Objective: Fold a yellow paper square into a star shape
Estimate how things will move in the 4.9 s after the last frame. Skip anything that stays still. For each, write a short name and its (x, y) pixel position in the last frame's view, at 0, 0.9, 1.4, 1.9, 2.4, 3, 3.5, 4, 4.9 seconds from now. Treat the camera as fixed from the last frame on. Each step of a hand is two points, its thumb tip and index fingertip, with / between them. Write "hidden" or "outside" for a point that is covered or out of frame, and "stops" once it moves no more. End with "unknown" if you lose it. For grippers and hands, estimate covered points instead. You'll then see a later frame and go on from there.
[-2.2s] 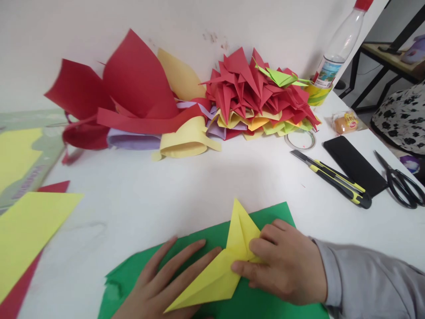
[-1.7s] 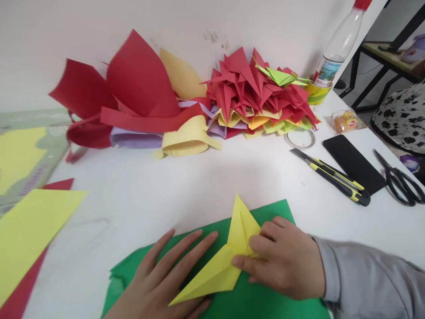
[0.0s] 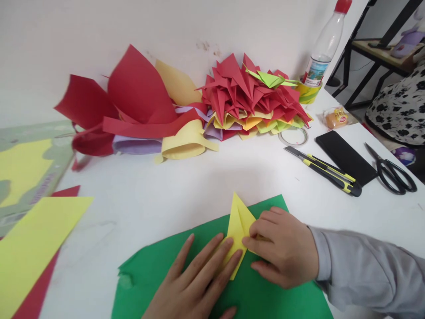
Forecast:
left hand: (228, 297)/(240, 260) (235, 302)/(240, 250) (230, 303)/(245, 256) (213, 305)/(230, 280) unknown
right hand: (251, 264)/(246, 248) (243, 279)/(250, 258) (244, 267)/(247, 251) (247, 263)/(246, 250) (253, 263)/(258, 259) (248, 263)/(255, 256) (246, 265)/(250, 257) (245, 266)/(252, 256) (249, 266)/(254, 259)

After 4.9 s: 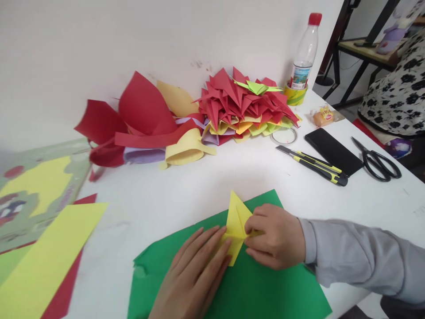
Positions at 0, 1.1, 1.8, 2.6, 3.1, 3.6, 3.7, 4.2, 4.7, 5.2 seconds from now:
left hand: (219, 257)/(232, 245) (195, 259)/(203, 260) (213, 251)/(227, 242) (205, 284)/(232, 267) (189, 278)/(210, 259) unknown
right hand: (246, 252)/(252, 248) (245, 253)/(249, 247) (244, 255)/(247, 247) (244, 257)/(243, 245) stops

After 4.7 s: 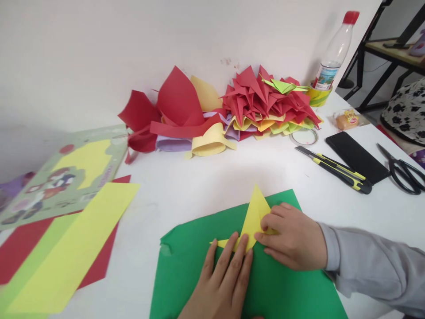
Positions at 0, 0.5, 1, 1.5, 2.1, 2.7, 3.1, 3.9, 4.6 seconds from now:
left hand: (262, 314)/(253, 255) (231, 254)/(233, 240) (235, 252)/(226, 273) (235, 248)/(215, 283) (229, 253)/(212, 275) (224, 249)/(204, 273) (219, 246)/(201, 273) (204, 237)/(198, 253) (244, 287)/(250, 262)
right hand: (263, 250)/(257, 239) (263, 248)/(258, 239) (264, 243)/(263, 242) (262, 244)/(261, 243) (263, 244)/(259, 241) (263, 244)/(260, 241) (263, 244)/(258, 240) (263, 244)/(259, 241) (261, 258)/(254, 248)

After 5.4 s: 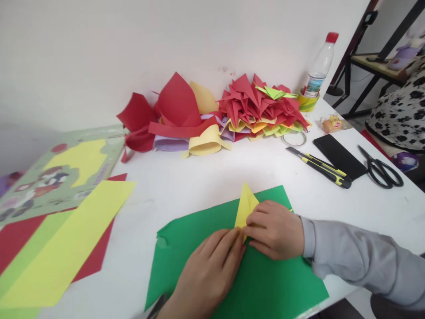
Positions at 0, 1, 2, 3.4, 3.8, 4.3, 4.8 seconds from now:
folded yellow origami paper: (244, 217) (244, 212) (252, 208) (252, 243) (248, 266) (250, 278) (250, 280)
left hand: (240, 249)/(245, 240) (228, 243)/(243, 237) (214, 236)/(232, 225) (216, 220)/(218, 219) (240, 228)/(230, 253) (232, 220)/(225, 252) (225, 214)/(221, 253)
right hand: (247, 242)/(247, 235) (246, 223)/(252, 233) (263, 214)/(256, 220) (249, 230)/(256, 230) (239, 251)/(255, 251) (237, 241)/(252, 250) (240, 238)/(253, 248)

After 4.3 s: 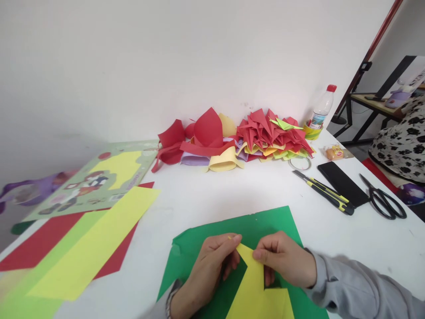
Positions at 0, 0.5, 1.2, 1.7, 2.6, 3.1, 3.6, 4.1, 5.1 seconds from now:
folded yellow origami paper: (255, 294) (255, 295) (255, 292) (248, 281) (243, 245) (253, 218) (253, 216) (255, 223) (259, 224)
left hand: (242, 234)/(232, 266) (237, 226)/(230, 265) (247, 238)/(233, 261) (259, 253)/(235, 271) (249, 248)/(248, 251) (242, 258)/(250, 252) (250, 241)/(255, 248) (254, 238)/(254, 246) (243, 247)/(263, 237)
right hand: (247, 252)/(257, 267) (250, 250)/(258, 266) (250, 246)/(256, 262) (247, 251)/(257, 257) (251, 244)/(262, 248) (272, 234)/(267, 235) (259, 232)/(264, 207) (253, 246)/(259, 228) (261, 241)/(260, 215)

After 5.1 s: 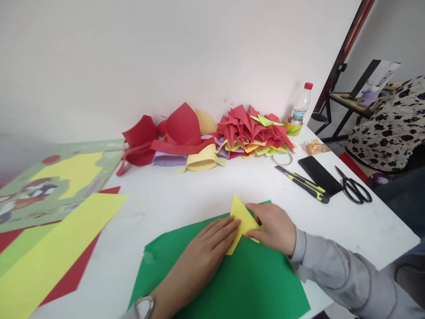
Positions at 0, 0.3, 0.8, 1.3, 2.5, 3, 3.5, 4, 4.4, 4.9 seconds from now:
folded yellow origami paper: (242, 221) (240, 222) (239, 222) (240, 220) (240, 224) (241, 224) (246, 234) (247, 232) (244, 231) (239, 232)
left hand: (225, 245)/(246, 233) (223, 245)/(247, 228) (221, 243)/(244, 220) (231, 227)/(241, 203) (238, 256)/(242, 220) (240, 256)/(238, 235) (234, 240)/(245, 239) (237, 240)/(245, 240) (237, 238)/(237, 219) (234, 232)/(227, 198)
right hand: (244, 238)/(243, 211) (242, 236)/(236, 212) (241, 237)/(236, 210) (241, 237)/(237, 208) (253, 250)/(243, 221) (252, 234)/(249, 216) (250, 223)/(250, 209) (258, 223)/(253, 213) (260, 223)/(249, 209) (256, 232)/(250, 215)

